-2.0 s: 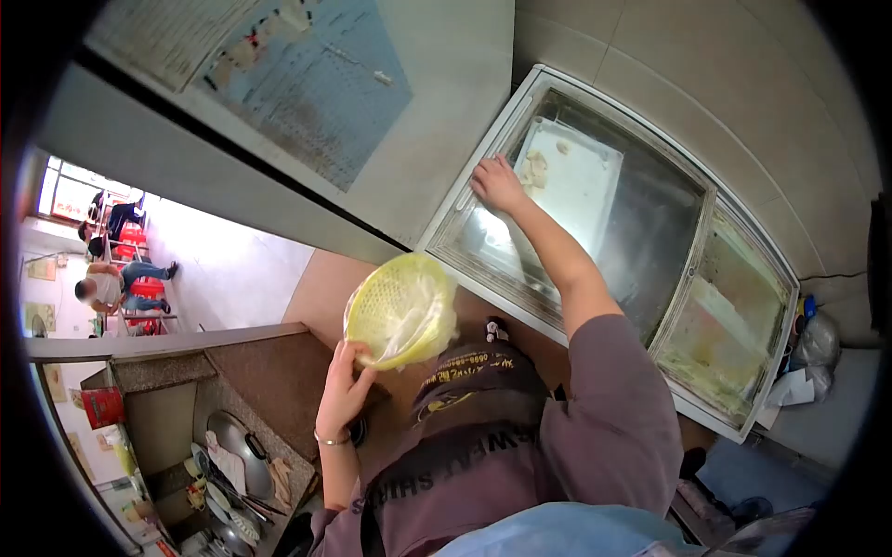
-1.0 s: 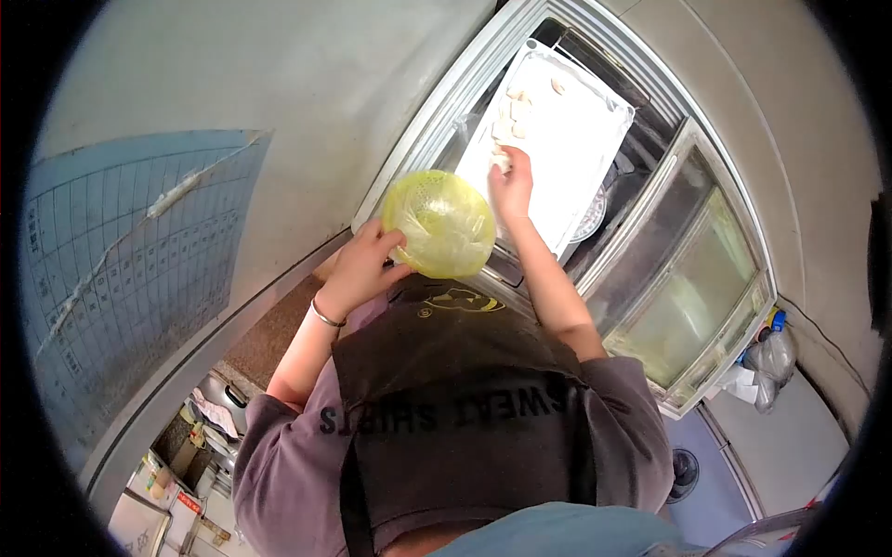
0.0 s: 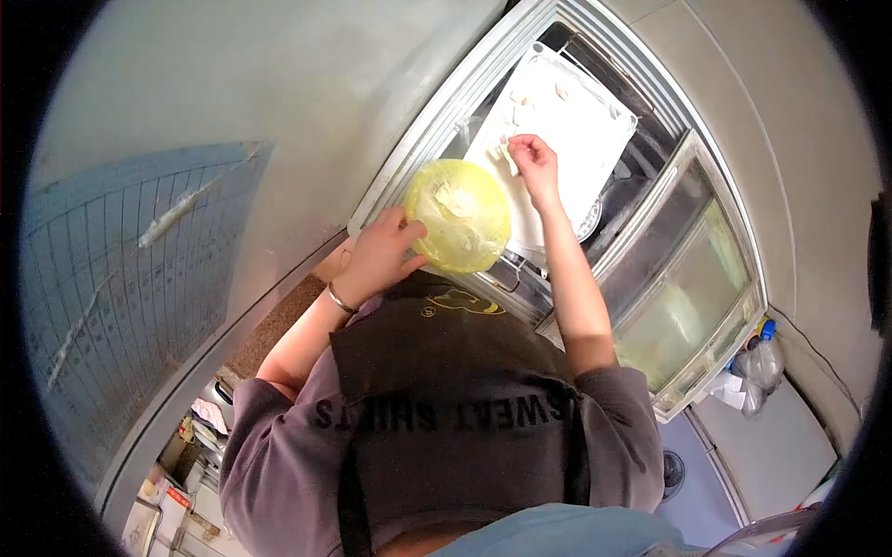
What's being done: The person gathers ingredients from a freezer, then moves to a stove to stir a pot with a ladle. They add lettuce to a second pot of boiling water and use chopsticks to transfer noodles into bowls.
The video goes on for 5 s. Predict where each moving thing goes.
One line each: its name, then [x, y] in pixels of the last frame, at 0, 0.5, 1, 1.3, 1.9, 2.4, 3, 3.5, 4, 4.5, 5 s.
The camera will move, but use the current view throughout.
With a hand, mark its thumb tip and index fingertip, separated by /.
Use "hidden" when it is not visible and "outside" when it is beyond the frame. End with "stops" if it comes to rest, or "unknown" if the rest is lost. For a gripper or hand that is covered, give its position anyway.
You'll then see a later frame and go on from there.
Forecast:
yellow plastic basket: [457, 214] [461, 215] [475, 214] [479, 209] [486, 204] [650, 301] [696, 368] stops
white rectangular tray: [553, 148] [553, 148] [553, 148] [553, 148] [553, 148] [542, 157] [600, 184] [674, 269] stops
plastic bag of dough wrappers: hidden hidden hidden hidden hidden hidden hidden [555, 248] [536, 231] [581, 352] [652, 389]
small dumpling: [560, 92] [560, 92] [560, 92] [560, 92] [535, 150] hidden hidden hidden hidden hidden hidden
left hand: [421, 257]/[419, 235] [425, 255]/[423, 232] [438, 255]/[438, 231] [441, 250]/[441, 227] [446, 247]/[445, 226] [496, 223]/[491, 181] [545, 241]/[533, 231] [649, 273]/[638, 263] [509, 226]/[509, 224] [583, 382]/[593, 378] [549, 251]/[551, 250]
right hand: [511, 147]/[510, 145] [537, 135]/[545, 123] [518, 124]/[537, 108] [528, 151]/[525, 140] [546, 162]/[546, 142] [648, 345]/[654, 338] [687, 332]/[706, 336] [706, 355]/[716, 352] [613, 306]/[620, 291] [567, 339]/[568, 327] [642, 405]/[646, 400]

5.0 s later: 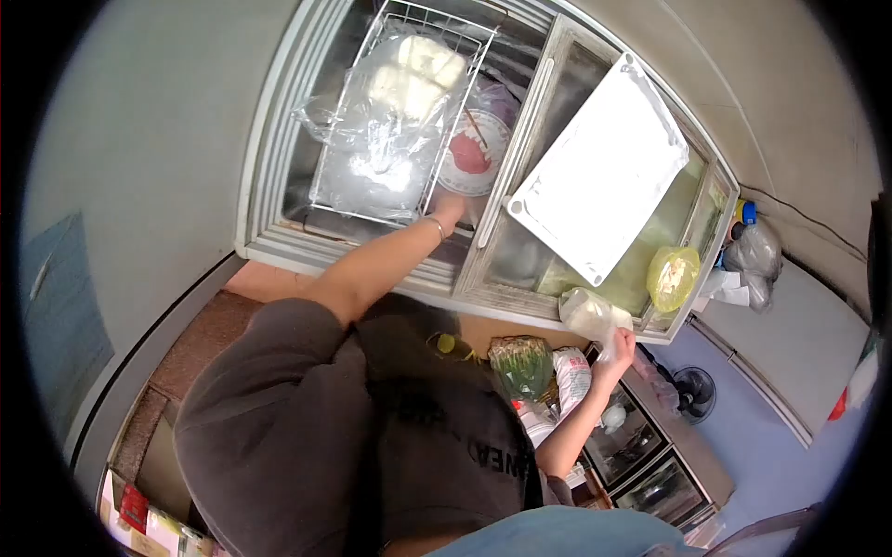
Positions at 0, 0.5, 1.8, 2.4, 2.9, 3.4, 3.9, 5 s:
sliding glass freezer lid: [592, 195] [592, 195] [596, 210] [518, 160] [521, 173] [521, 173] [521, 173] hidden
plastic bag of dough wrappers: [592, 317] [605, 296] [520, 312] [520, 312] [520, 312] [520, 312] [520, 312] hidden
plate of minced meat: [474, 152] [476, 145] [535, 212] [720, 198] [673, 158] [720, 192] [717, 330] hidden
left hand: [462, 201]/[465, 200] [454, 177]/[452, 182] [335, 256]/[347, 207] [656, 103]/[657, 120] [615, 95]/[619, 110] [675, 160]/[658, 153] [396, 433]/[371, 420] [402, 541]/[403, 539]
right hand: [608, 337]/[610, 330] [623, 364]/[637, 360] [661, 316]/[657, 317] [588, 307]/[593, 304] [640, 273]/[626, 267] [611, 305]/[602, 302] [576, 382]/[567, 374] [326, 536]/[324, 532]

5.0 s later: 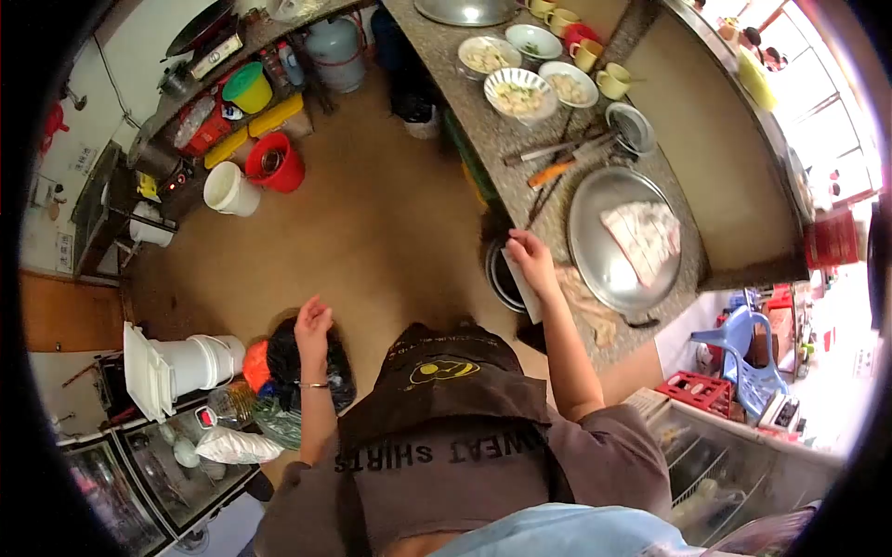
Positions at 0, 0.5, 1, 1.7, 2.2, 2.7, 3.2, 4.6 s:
large metal lid with yellow knob: [467, 7] [467, 7] [467, 8] outside outside stops
clear bag of noodles: hidden outside outside outside [285, 14] stops
large metal stockpot: hidden hidden hidden hidden [460, 0] [460, 0] [460, 0] [463, 42]
left hand: [327, 310]/[318, 297] [266, 89]/[264, 89] [305, 20]/[301, 19] outside [266, 15]/[267, 16] [274, 1]/outside outside [445, 19]/[444, 19]
right hand: [512, 243]/[511, 235] [424, 61]/[427, 61] outside outside outside outside outside/[456, 0] [471, 40]/[474, 44]

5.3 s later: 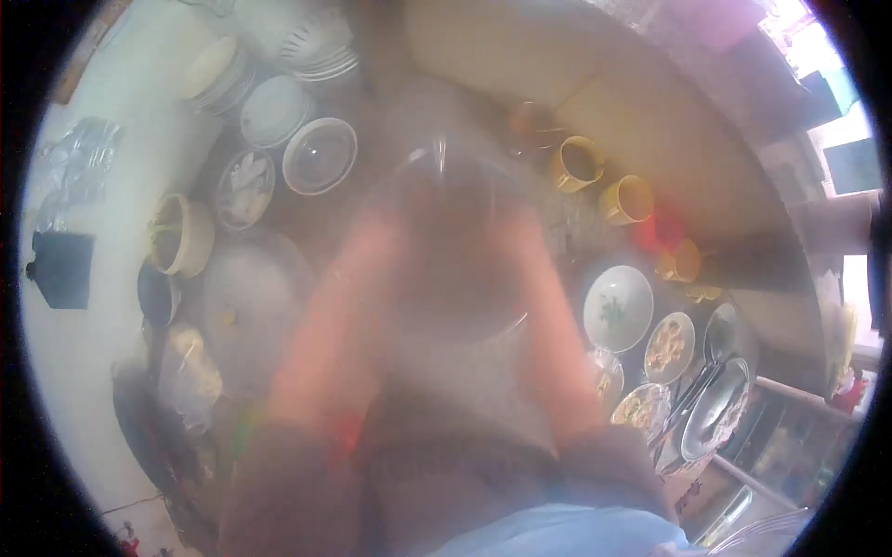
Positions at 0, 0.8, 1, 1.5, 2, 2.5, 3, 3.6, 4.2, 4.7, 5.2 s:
long black ladle: hidden hidden hidden [695, 374] [699, 392] [690, 431] [529, 311] [466, 303] [469, 287] [462, 291] [471, 279]
left hand: [405, 221]/[400, 222] [338, 207]/[346, 198] [327, 245]/[335, 232] [349, 282]/[342, 267] [325, 334]/[323, 320] [347, 251]/[344, 251] [336, 259]/[341, 264] [329, 270]/[335, 272] stops
right hand: [485, 212]/[494, 215] [546, 383]/[550, 365] [608, 476]/[612, 471] [643, 454]/[653, 453] [651, 460]/[652, 459] [567, 509]/[567, 510] [477, 464]/[482, 459] [456, 357]/[454, 364] [448, 325]/[449, 331] [441, 327]/[442, 337] [436, 322]/[439, 331]

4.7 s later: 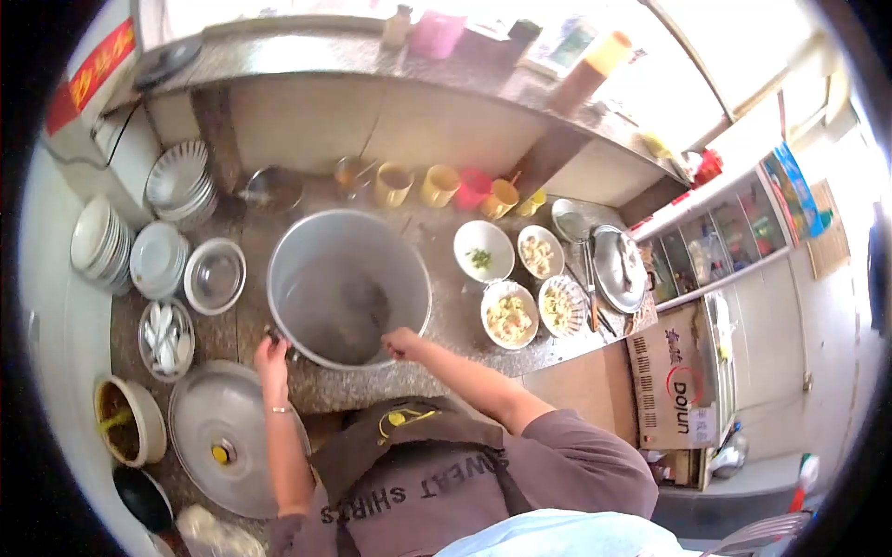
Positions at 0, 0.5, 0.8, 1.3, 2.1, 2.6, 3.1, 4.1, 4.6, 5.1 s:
long black ladle: [374, 317] [372, 308] [363, 314] [394, 299] [560, 352] [577, 352] [577, 329] [376, 337] [368, 330] [358, 314]
right hand: [380, 340]/[385, 345] [373, 342]/[380, 346] [369, 338]/[374, 342] [465, 389]/[459, 371] [562, 443]/[571, 428] [570, 444]/[583, 429] [574, 437]/[587, 421] [403, 349]/[405, 350] [378, 347]/[381, 346] [369, 350]/[370, 335]

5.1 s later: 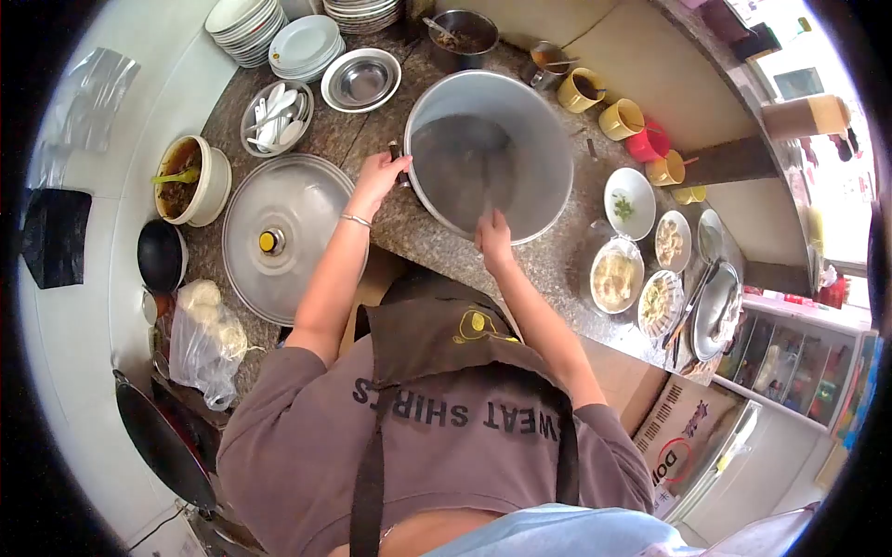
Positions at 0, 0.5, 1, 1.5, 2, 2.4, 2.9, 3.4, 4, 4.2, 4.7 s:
large metal stockpot: [488, 157] [498, 163] [510, 172] [509, 171] [509, 173] [509, 171] [498, 163] stops
long black ladle: [491, 181] [546, 182] [665, 320] [667, 370] [683, 373] [691, 317] [504, 217] [488, 216] [495, 187] [490, 181] [507, 170]
right hand: [481, 220]/[489, 208] [540, 310]/[555, 284] [599, 406]/[620, 392] [603, 424]/[624, 420] [610, 433]/[635, 427] [608, 410]/[634, 404] [526, 267]/[522, 260] [500, 235]/[504, 235] [483, 211]/[488, 212] [476, 206]/[481, 203] [509, 286]/[522, 261]

